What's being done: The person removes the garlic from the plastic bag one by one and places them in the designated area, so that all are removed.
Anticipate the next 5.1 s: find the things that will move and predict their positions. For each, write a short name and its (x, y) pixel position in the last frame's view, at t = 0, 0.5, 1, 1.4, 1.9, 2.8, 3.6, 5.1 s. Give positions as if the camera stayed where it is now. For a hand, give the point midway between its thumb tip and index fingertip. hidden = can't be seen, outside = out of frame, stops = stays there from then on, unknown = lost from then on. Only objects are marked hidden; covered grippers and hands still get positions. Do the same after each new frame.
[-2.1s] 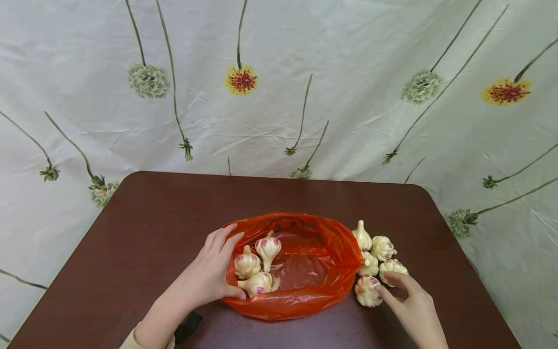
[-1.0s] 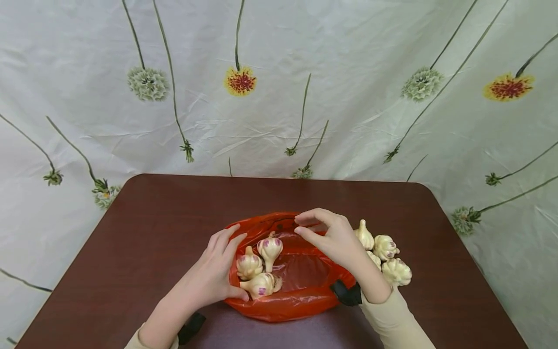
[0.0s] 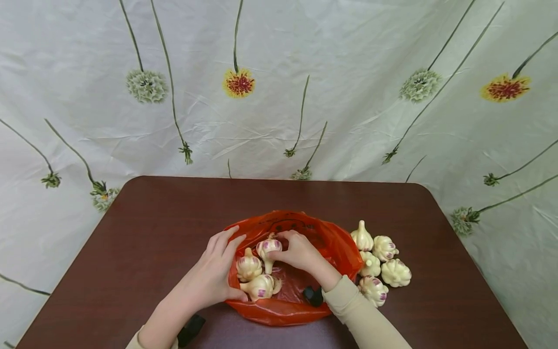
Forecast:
garlic bulb with purple marks: (269, 251) (268, 250) (275, 241) (292, 228) (347, 219) (410, 282) (399, 297) hidden
right hand: (261, 245) (256, 249) (263, 238) (282, 225) (337, 218) (396, 279) (387, 294) (286, 226)

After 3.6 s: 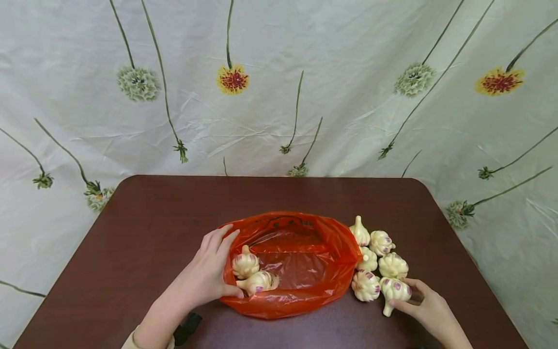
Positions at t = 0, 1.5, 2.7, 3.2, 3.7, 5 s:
long-stemmed garlic bulb: (257, 283) (257, 283) (257, 285) (253, 290) (254, 286) (375, 256)
right hand: (384, 289) (282, 223) (251, 284) (242, 291) (244, 287) (365, 258)

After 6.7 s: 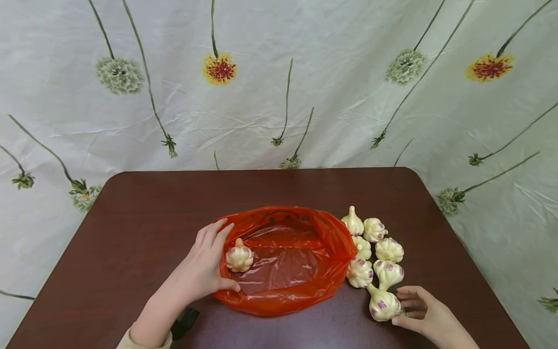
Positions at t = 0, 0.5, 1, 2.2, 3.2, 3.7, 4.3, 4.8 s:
round garlic bulb: (240, 257) (240, 257) (240, 257) (239, 258) (243, 263) (271, 236) (349, 222) (413, 257)
right hand: (384, 302) (362, 268) (292, 234) (229, 258) (231, 263) (260, 237) (337, 224) (399, 256)

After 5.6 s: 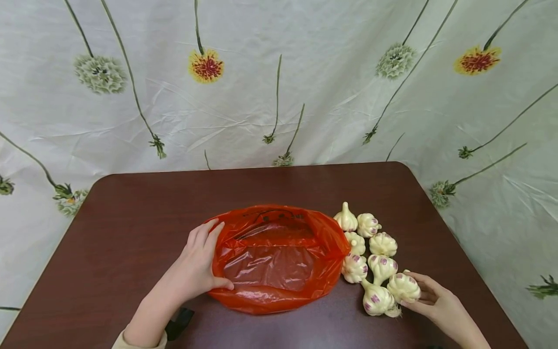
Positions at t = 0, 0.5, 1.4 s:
right hand: (391, 285) (390, 289) (361, 242)

